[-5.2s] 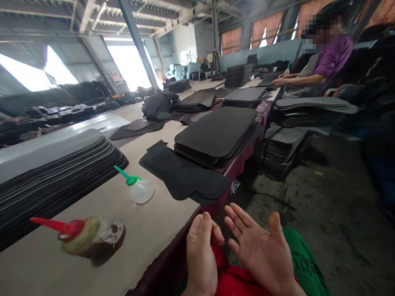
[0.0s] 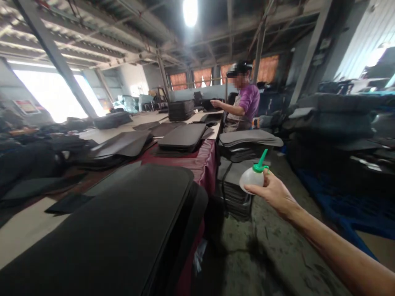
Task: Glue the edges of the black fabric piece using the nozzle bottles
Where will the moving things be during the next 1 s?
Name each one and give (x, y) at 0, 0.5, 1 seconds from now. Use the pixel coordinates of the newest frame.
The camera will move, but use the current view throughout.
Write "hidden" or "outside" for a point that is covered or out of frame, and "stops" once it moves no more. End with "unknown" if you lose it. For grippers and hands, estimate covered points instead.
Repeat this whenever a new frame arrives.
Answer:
white squeeze bottle with green nozzle: (252, 178) (257, 135) (261, 101)

